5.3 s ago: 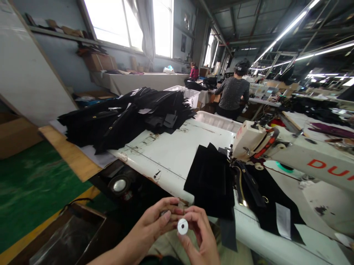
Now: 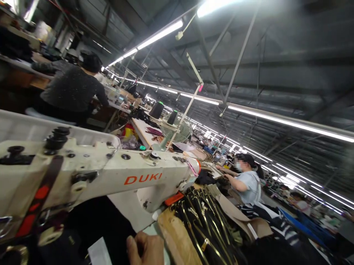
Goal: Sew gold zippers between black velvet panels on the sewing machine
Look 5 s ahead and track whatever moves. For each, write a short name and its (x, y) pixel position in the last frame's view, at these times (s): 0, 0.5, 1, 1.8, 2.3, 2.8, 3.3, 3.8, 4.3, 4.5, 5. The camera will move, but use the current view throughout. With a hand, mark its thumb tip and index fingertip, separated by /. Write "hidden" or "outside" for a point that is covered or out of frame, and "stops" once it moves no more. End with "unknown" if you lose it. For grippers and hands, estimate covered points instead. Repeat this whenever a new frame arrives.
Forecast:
black velvet panel with gold zipper: (83, 239) (83, 239) outside outside outside outside outside outside outside outside outside

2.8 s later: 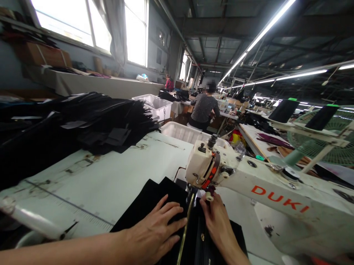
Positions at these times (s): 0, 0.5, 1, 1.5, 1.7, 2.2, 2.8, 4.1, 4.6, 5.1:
black velvet panel with gold zipper: (184, 232) (185, 234) (184, 236) (186, 220) (187, 219) (187, 218) (187, 222) (179, 213) stops
left hand: (175, 238)/(193, 223) (176, 238)/(181, 228) (176, 234)/(189, 225) (179, 219)/(192, 201) (180, 219)/(193, 200) (181, 218)/(193, 200) (186, 202)/(191, 197) (208, 214)/(210, 216) (234, 223)/(231, 224) (214, 201)/(211, 203)
right hand: (204, 197)/(202, 204) (202, 220)/(201, 215) (206, 229)/(206, 235) (193, 214)/(192, 198) (194, 214)/(191, 197) (195, 213)/(192, 196) (203, 216)/(199, 203) (232, 205)/(224, 211) unknown

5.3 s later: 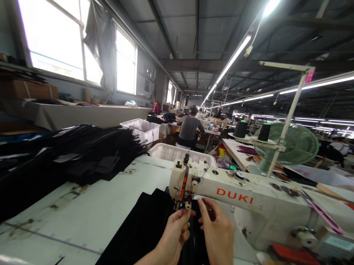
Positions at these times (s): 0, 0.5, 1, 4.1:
left hand: (193, 209)/(192, 214) (187, 204)/(186, 210) (177, 202)/(177, 209) (161, 218)/(162, 233)
right hand: (200, 202)/(199, 203) (199, 192)/(197, 199) (194, 195)/(194, 200) (198, 191)/(195, 191)

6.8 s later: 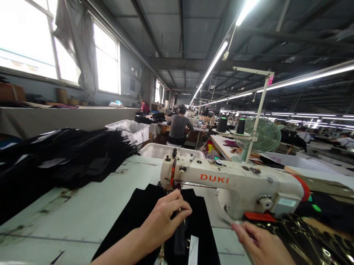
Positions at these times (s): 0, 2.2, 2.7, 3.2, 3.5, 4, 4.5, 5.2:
pink thread snips: (235, 225) (206, 231) (233, 214) (261, 198) (278, 188) stops
left hand: (187, 211)/(190, 216) (186, 218)/(191, 221) (183, 211)/(187, 216) (178, 190)/(179, 193) (179, 191)/(180, 194) (175, 190)/(176, 187) (168, 172)/(166, 171) (173, 168)/(173, 165)
right hand: (235, 223)/(245, 243) (206, 231)/(205, 248) unknown

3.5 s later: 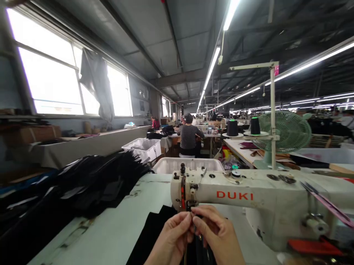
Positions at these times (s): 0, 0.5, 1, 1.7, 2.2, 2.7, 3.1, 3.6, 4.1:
left hand: (192, 218)/(195, 220) (187, 216)/(189, 211) (177, 194)/(176, 191) (182, 187)/(182, 183) stops
right hand: (194, 216)/(190, 212) (201, 190)/(198, 196) (197, 179)/(192, 185) (196, 180)/(191, 186) (197, 178)/(192, 184) (193, 181)/(190, 184) stops

